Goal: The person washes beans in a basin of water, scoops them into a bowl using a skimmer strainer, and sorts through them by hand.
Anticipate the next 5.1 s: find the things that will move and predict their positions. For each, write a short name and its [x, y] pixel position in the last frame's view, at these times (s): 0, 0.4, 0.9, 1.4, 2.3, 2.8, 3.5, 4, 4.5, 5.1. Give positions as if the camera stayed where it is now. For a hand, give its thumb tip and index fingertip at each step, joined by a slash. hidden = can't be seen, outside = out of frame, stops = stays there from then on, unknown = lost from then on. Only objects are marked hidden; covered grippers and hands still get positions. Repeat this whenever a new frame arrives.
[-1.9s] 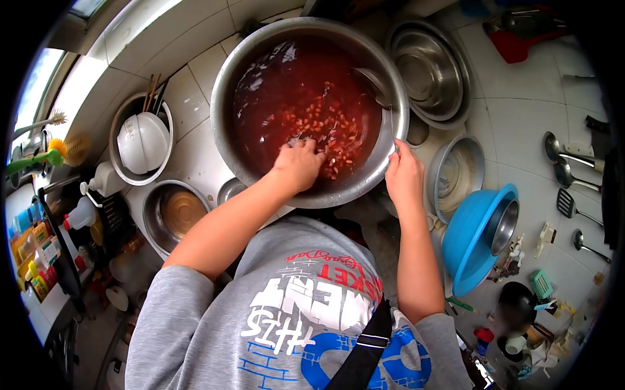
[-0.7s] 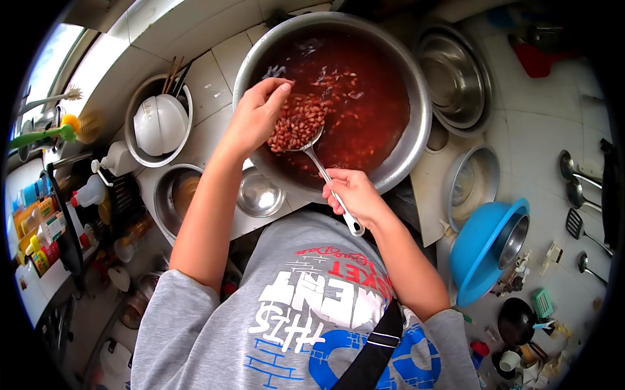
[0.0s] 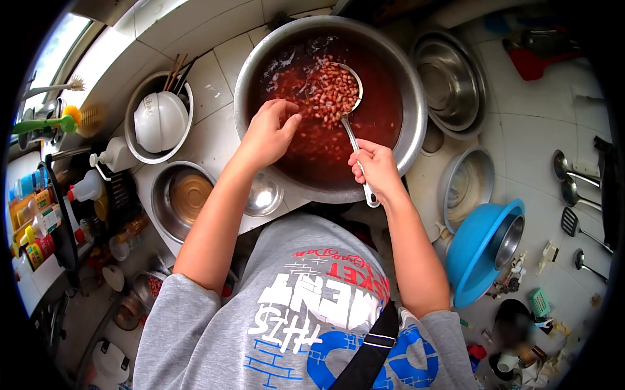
metal mesh skimmer strainer: [339, 104] [339, 117] [342, 125] [344, 131] [244, 251] [161, 304] [142, 301] [144, 304] stops
left hand: [297, 116]/[294, 110] [289, 118]/[287, 110] [291, 126]/[292, 117] [290, 133]/[291, 125] [223, 273]/[220, 261] [171, 312]/[170, 305] [150, 315]/[152, 302] stops
right hand: [357, 152]/[350, 141] [362, 173]/[358, 158] [371, 192]/[364, 175] [373, 202]/[366, 182] [317, 285]/[301, 268] [201, 317]/[195, 312] [174, 313]/[159, 308] [173, 315]/[159, 311] stops

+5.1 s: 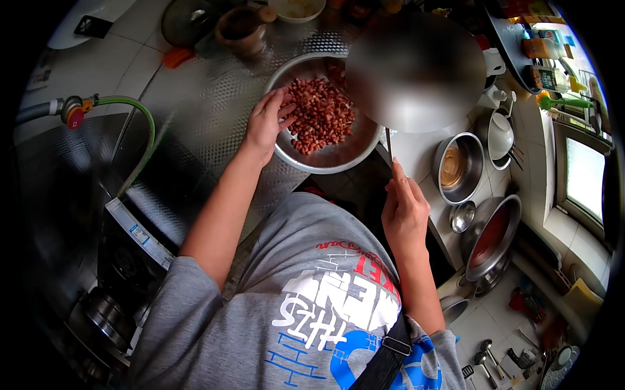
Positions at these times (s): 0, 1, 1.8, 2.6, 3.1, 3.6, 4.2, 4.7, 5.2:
metal mesh skimmer strainer: [369, 113] [373, 118] [375, 114] [363, 118] [356, 120] [358, 115] stops
left hand: [277, 90]/[288, 89] [277, 91]/[286, 91] [277, 91]/[286, 91] [307, 106]/[309, 88] [322, 116]/[318, 91] [320, 118]/[322, 98] [331, 122]/[342, 103] [314, 113]/[325, 92] [311, 115]/[322, 100]
right hand: [394, 188]/[395, 158] [397, 192]/[397, 160] [388, 192]/[385, 169] unknown

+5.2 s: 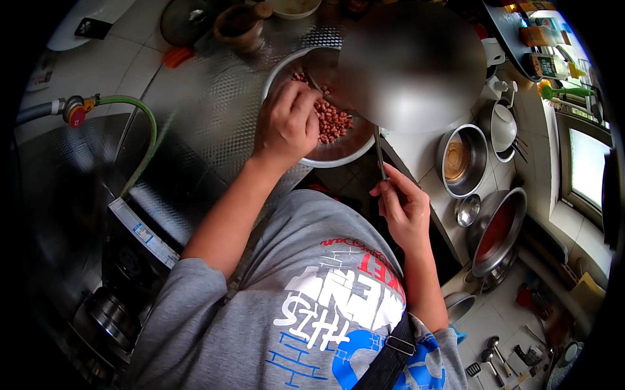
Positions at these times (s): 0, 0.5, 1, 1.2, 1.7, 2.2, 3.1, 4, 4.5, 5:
metal mesh skimmer strainer: [355, 101] [355, 102] [351, 100] [350, 100] [346, 98] [351, 102] [357, 101] [374, 118] [471, 193] [489, 299]
left hand: [309, 107]/[320, 91] [309, 100]/[310, 87] [325, 111]/[322, 100] [329, 112]/[329, 93] [351, 117]/[350, 102] [334, 114]/[332, 107] [332, 112]/[328, 108] [330, 114]/[327, 111] [426, 233]/[427, 230] [457, 289]/[459, 287]

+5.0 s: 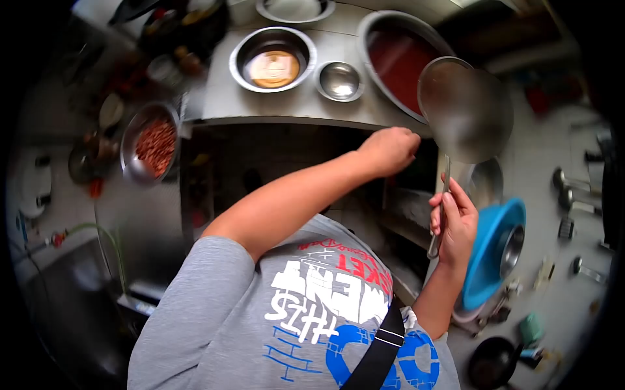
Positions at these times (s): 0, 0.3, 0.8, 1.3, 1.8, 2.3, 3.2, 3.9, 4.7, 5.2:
metal mesh skimmer strainer: [453, 117] [485, 147] [459, 130] [385, 34] [360, 18] [361, 16] [363, 14] [366, 15] [387, 16] [388, 17]
left hand: [411, 155]/[410, 151] [431, 158]/[431, 156] [428, 105]/[425, 102] [364, 22]/[364, 13] [340, 9]/[338, 2] [346, 9]/[344, 2] [347, 8]/[344, 1] [348, 9]/[345, 3] outside outside
right hand: [447, 193]/[444, 175] [468, 220]/[466, 203] [456, 211]/[454, 192] [413, 108]/[408, 88] [396, 81]/[390, 62] [400, 77]/[393, 56] [401, 73]/[393, 55] [402, 72]/[395, 53] [415, 77]/[410, 62] [416, 78]/[411, 62]

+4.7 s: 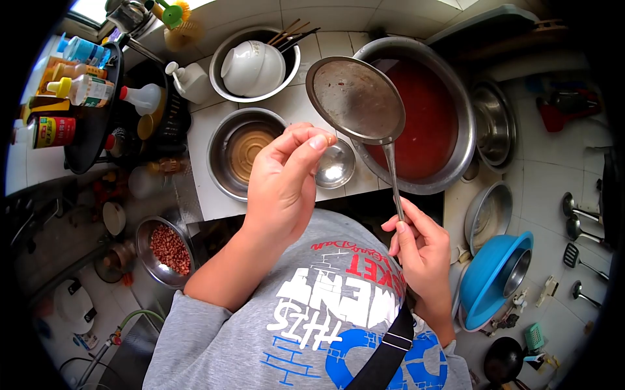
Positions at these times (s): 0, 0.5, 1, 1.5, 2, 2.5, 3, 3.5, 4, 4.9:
metal mesh skimmer strainer: [367, 115] [369, 117] [398, 120] [407, 127] [415, 133] [434, 161] [454, 178] [424, 153] [461, 135] [467, 126]
left hand: [320, 141]/[330, 140] [331, 175]/[359, 165] [329, 187]/[322, 162] [340, 189]/[324, 160] [311, 173]/[305, 154] [349, 184]/[346, 172] [385, 205]/[383, 196] [385, 200]/[385, 190] [377, 141]/[377, 132] [387, 148]/[378, 132]
right hand: [400, 226]/[397, 199] [401, 228]/[398, 199] [417, 225]/[414, 198] unknown

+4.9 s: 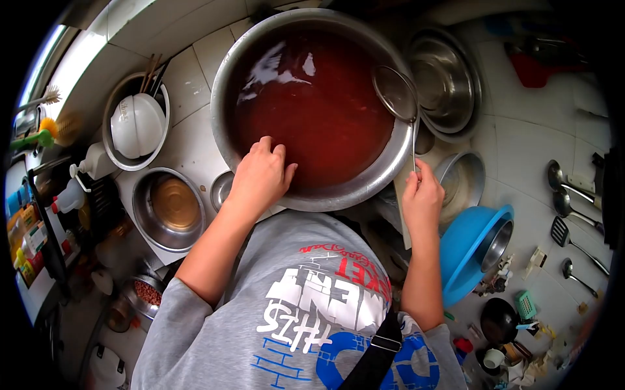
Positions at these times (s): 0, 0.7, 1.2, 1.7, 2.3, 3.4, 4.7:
metal mesh skimmer strainer: [401, 103] [396, 114] [393, 124] [388, 113] [340, 118] [342, 131] [207, 304]
left hand: [290, 168]/[277, 148] [301, 94]/[267, 88] [354, 119]/[347, 95] [289, 141]/[273, 123] [332, 83]/[332, 90] [264, 131]/[268, 127] [192, 326]/[186, 318]
right hand: [414, 174]/[416, 162] [402, 173]/[404, 163] [399, 184]/[401, 174] [393, 167]/[395, 159] [351, 177]/[350, 172] [375, 207]/[369, 195] [269, 328]/[264, 321]

